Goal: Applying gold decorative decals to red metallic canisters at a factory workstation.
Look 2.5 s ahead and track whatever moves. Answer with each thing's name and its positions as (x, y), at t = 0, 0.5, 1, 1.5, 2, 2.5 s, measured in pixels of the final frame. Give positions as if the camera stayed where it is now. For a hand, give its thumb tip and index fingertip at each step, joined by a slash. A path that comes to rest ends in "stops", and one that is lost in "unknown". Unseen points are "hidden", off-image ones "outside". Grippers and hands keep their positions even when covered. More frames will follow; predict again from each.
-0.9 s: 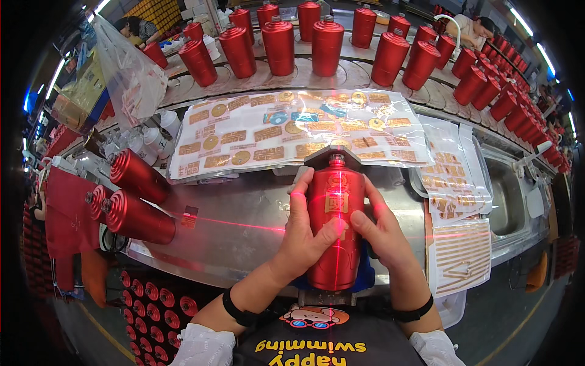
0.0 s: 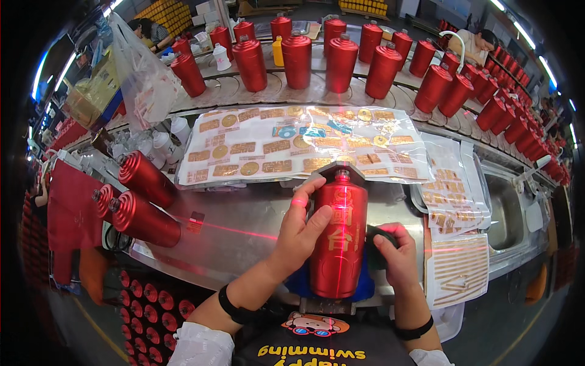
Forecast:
green squeegee with black grip: (381, 241) (385, 205) (381, 207) (392, 212) (393, 217) (389, 231)
left hand: (328, 210)/(322, 182) (328, 208)/(325, 185) (324, 204)/(325, 185) (323, 210)/(321, 187) (320, 220)/(317, 195) (323, 226)/(315, 197)
right hand: (375, 240)/(377, 228) (373, 195)/(379, 185) (369, 204)/(369, 195) (381, 208)/(378, 199) (382, 215)/(379, 206) (376, 225)/(376, 218)

